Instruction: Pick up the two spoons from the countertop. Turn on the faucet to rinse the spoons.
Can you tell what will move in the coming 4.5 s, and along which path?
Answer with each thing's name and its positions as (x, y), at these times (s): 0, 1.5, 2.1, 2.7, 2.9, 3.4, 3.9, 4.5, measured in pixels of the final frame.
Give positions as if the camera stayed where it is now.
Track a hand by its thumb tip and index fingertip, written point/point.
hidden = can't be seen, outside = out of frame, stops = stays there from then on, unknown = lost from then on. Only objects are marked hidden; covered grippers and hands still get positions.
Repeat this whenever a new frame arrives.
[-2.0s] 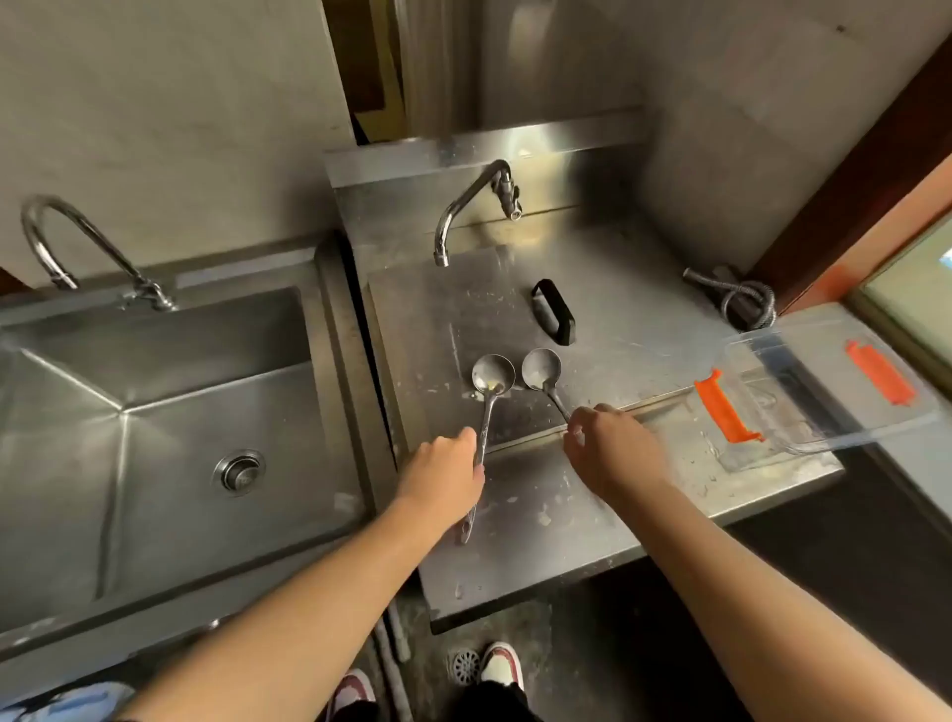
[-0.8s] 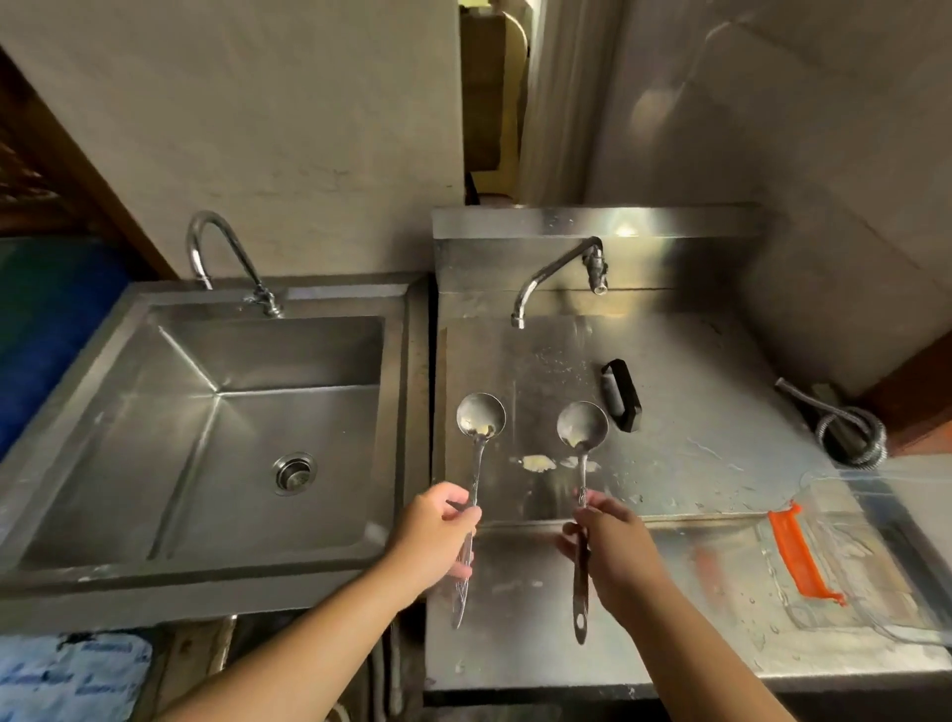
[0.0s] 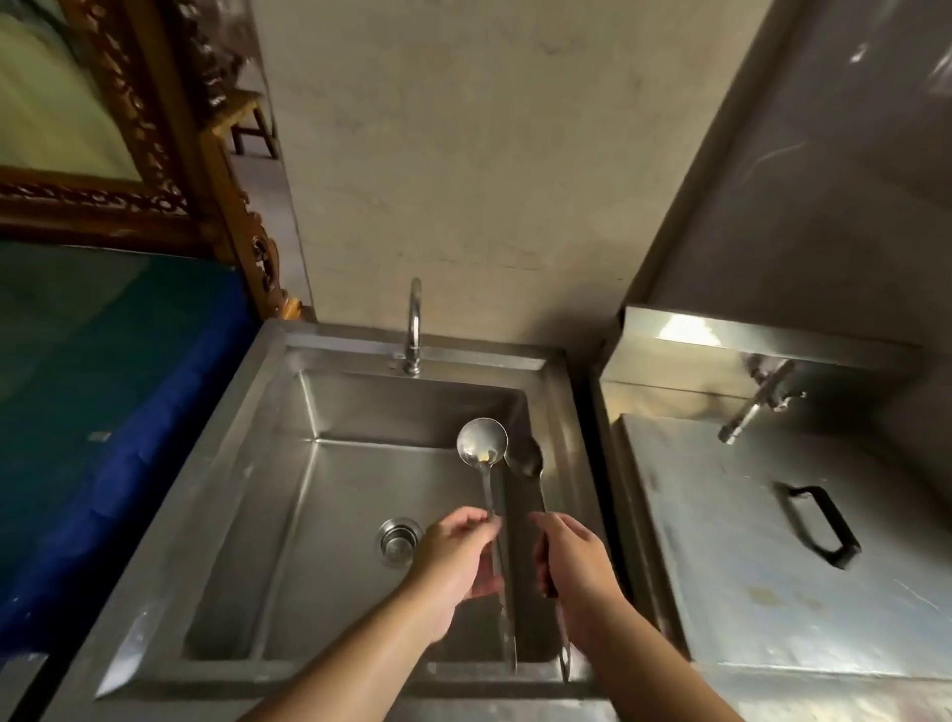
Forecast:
metal ladle spoon: (492, 529) (451, 421) (441, 415) (447, 417) (447, 417) (442, 428) (422, 431) (425, 427)
metal ladle spoon: (546, 539) (477, 419) (468, 410) (473, 411) (472, 411) (466, 425) (445, 429) (445, 434)
left hand: (501, 520)/(505, 527) (394, 375)/(395, 345) (392, 365)/(393, 356) (392, 360)/(391, 357) (391, 359)/(389, 356) (391, 384)/(405, 364) (416, 410)/(412, 383) (406, 379)/(414, 378)
right hand: (536, 528)/(529, 545) (448, 412)/(472, 414) (438, 404)/(461, 407) (442, 404)/(467, 405) (441, 404)/(466, 405) (438, 426)/(455, 419) (419, 427)/(414, 430) (423, 417)/(433, 422)

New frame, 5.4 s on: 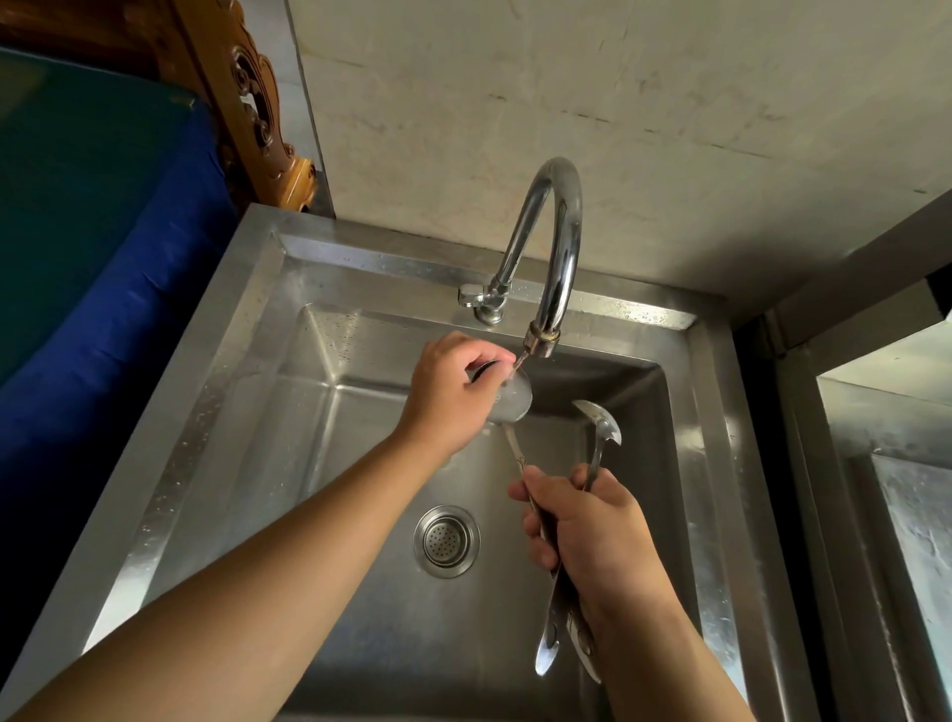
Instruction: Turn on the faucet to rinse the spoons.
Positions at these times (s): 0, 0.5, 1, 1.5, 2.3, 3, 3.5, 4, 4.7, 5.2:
metal ladle spoon: (535, 494) (530, 498) (529, 497) (523, 494) (532, 490) (519, 490) (527, 488) (525, 491) (518, 479) (517, 483)
metal ladle spoon: (580, 518) (573, 513) (575, 515) (569, 516) (576, 515) (560, 514) (564, 512) (567, 507) (562, 490) (561, 508)
left hand: (505, 365)/(514, 363) (516, 405)/(507, 350) (488, 374)/(508, 344) (487, 413)/(509, 352) (482, 376)/(508, 333) (491, 341)/(508, 326) (486, 372)/(493, 334) (479, 388)/(507, 362) (513, 399)/(519, 356) (538, 412)/(517, 363)
right hand: (526, 473)/(536, 485) (523, 472)/(558, 480) (523, 472)/(563, 488) (517, 472)/(554, 490) (525, 468)/(564, 481) (516, 465)/(554, 482) (517, 465)/(556, 491) (512, 470)/(556, 492) (503, 450)/(549, 472) (503, 474)/(549, 495)

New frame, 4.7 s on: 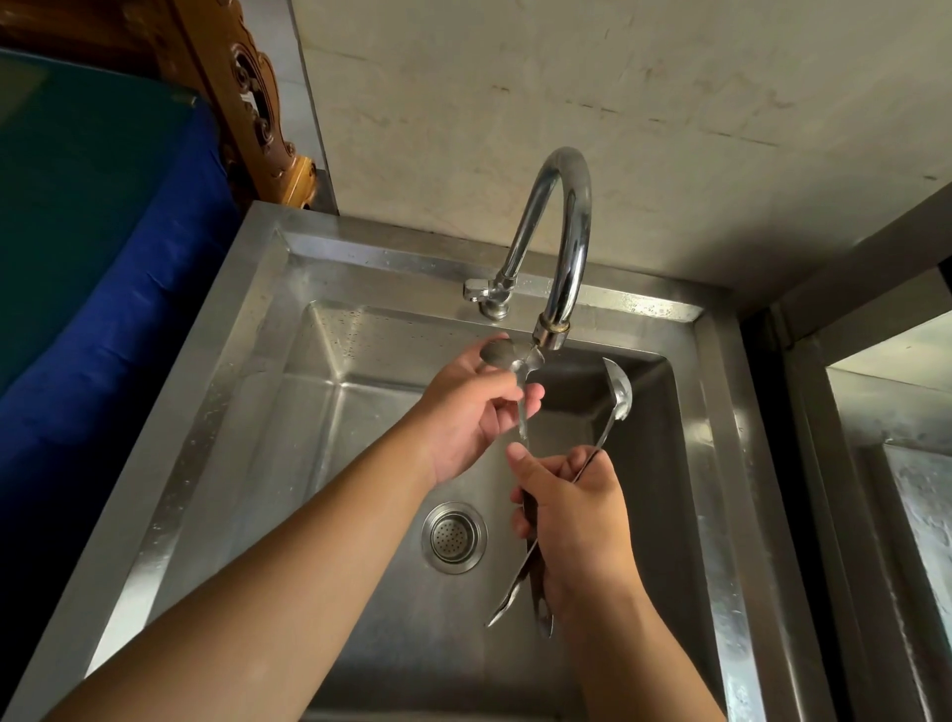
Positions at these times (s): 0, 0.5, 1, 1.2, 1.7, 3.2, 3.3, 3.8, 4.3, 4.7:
metal ladle spoon: (528, 473) (527, 477) (525, 467) (516, 470) (526, 477) (508, 474) (511, 477) (511, 505) (502, 484) (507, 495)
metal ladle spoon: (573, 484) (571, 502) (572, 497) (564, 498) (567, 508) (530, 459) (530, 457) (527, 474) (521, 466) (520, 468)
left hand: (521, 393)/(526, 350) (546, 406)/(524, 357) (567, 385)/(541, 350) (549, 343)/(551, 348) (532, 346)/(545, 356) (477, 442)/(469, 400) (481, 449)/(473, 406) (502, 397)/(478, 355) (540, 388)/(512, 350) (542, 355)/(523, 356)
right hand: (513, 445)/(559, 465) (513, 468)/(559, 489) (513, 476)/(559, 489) (505, 477)/(550, 493) (512, 490)/(558, 497) (525, 411)/(508, 452) (523, 410)/(505, 448) (515, 420)/(509, 469) (509, 410)/(490, 452) (505, 422)/(476, 461)

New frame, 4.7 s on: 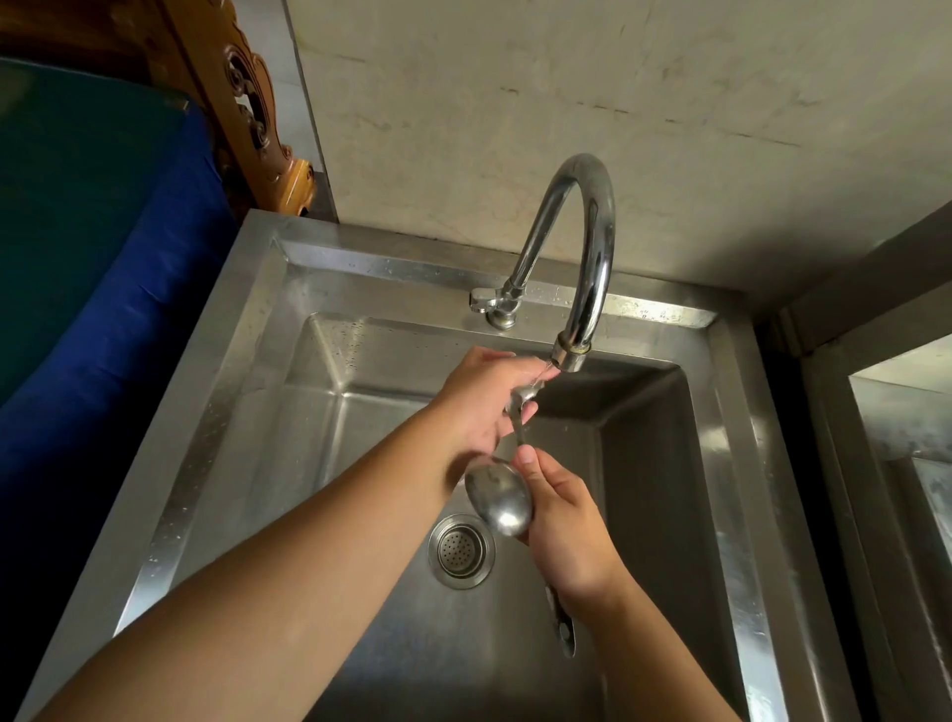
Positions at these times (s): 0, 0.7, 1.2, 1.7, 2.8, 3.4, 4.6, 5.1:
metal ladle spoon: (522, 521) (518, 526) (511, 555) (545, 544) (557, 559) (564, 547) (554, 569) (550, 577)
metal ladle spoon: (535, 491) (536, 498) (527, 505) (558, 516) (546, 514) (562, 515) (550, 519) (543, 524)
left hand: (556, 370)/(534, 369) (552, 428)/(526, 367) (567, 392)/(556, 389) (553, 357)/(550, 378) (516, 428)/(532, 404) (538, 433)/(536, 367) (525, 433)/(538, 365) (535, 377)/(534, 360)
right hand: (519, 443)/(488, 483) (530, 457)/(490, 485) (514, 475)/(487, 522) (549, 472)/(543, 526) (527, 482)/(520, 514) (546, 483)/(541, 514) (538, 485)/(523, 519) (528, 490)/(512, 524)

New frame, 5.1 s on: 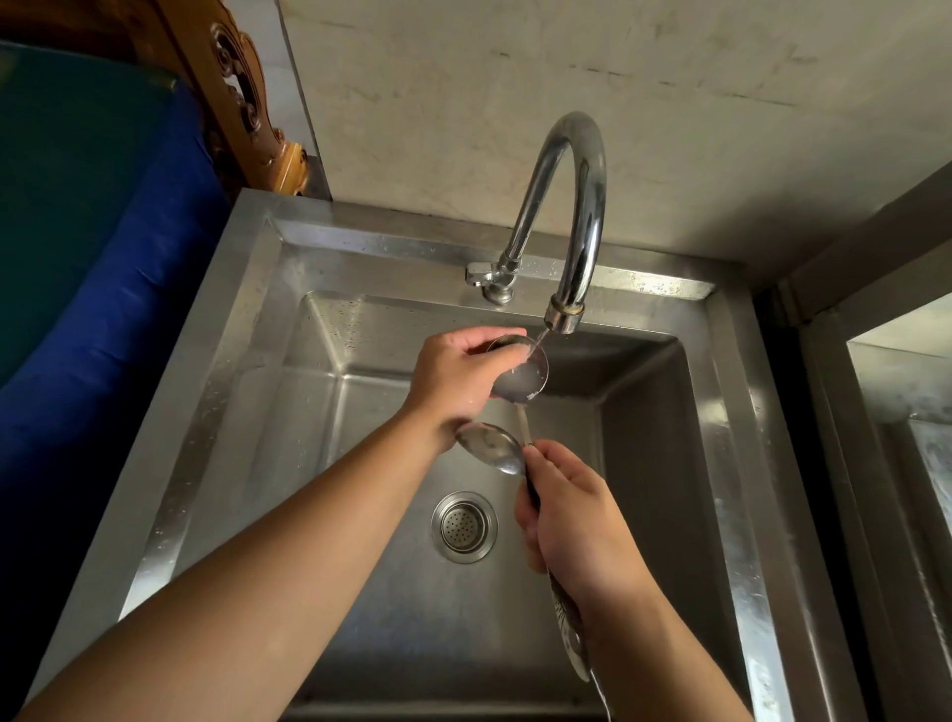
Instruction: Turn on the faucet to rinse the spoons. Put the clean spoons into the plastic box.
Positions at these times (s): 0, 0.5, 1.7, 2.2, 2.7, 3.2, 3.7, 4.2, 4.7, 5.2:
metal ladle spoon: (547, 539) (560, 533) (548, 539) (564, 532) (539, 546) (556, 536) (563, 558) (545, 524) (514, 581) (367, 499)
metal ladle spoon: (540, 488) (553, 485) (542, 498) (557, 492) (534, 509) (552, 496) (564, 496) (553, 478) (560, 524) outside
left hand: (530, 348)/(529, 330) (527, 406)/(536, 352) (551, 397)/(530, 349) (519, 356)/(527, 347) (540, 395)/(528, 363) (490, 325)/(517, 322) (466, 342)/(482, 280) (522, 520)/(554, 544) (505, 641)/(522, 597) (347, 552)/(380, 476)
right hand: (525, 456)/(510, 489) (544, 459)/(522, 482) (528, 461)/(510, 478) (546, 451)/(516, 473) (520, 470)/(500, 486) (539, 455)/(523, 476) (551, 458)/(521, 474) (547, 472)/(537, 484) (552, 500)/(525, 500) outside/(933, 550)

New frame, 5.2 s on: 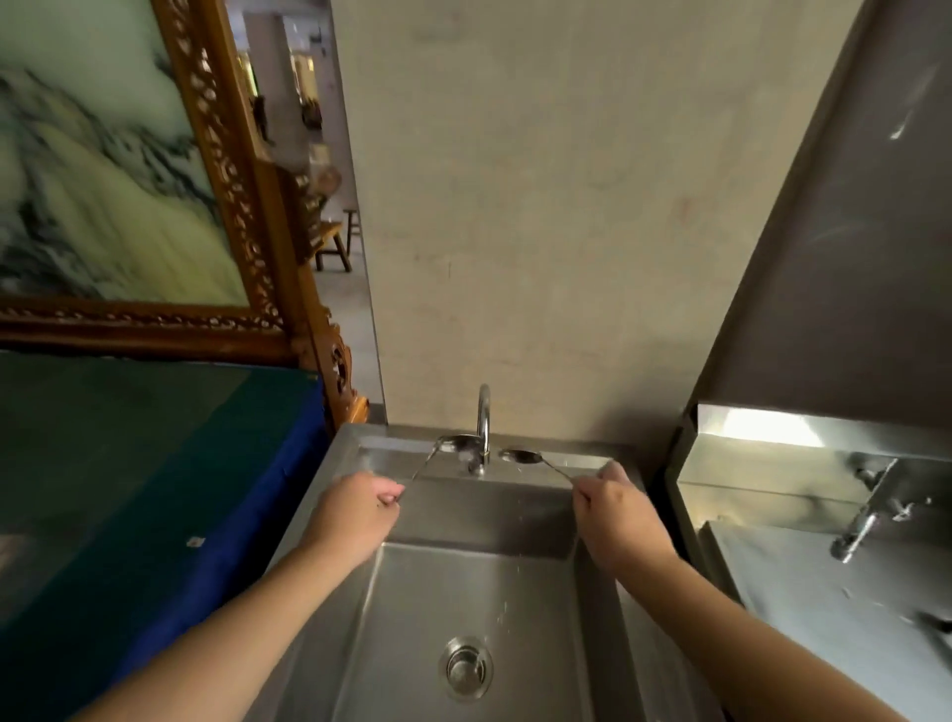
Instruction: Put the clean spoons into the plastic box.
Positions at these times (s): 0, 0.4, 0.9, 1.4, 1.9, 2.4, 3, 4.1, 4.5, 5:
metal ladle spoon: (402, 490) (341, 291) (219, 185) (289, 248) outside hidden outside outside stops
metal ladle spoon: (583, 488) (637, 296) (585, 214) (659, 295) outside hidden hidden outside outside outside
left hand: (395, 503)/(405, 486) (330, 295)/(357, 276) (212, 205)/(241, 170) (278, 282)/(304, 244) outside unknown
right hand: (580, 485)/(578, 505) (636, 301)/(620, 292) (573, 208)/(556, 201) (644, 284)/(615, 267) outside unknown

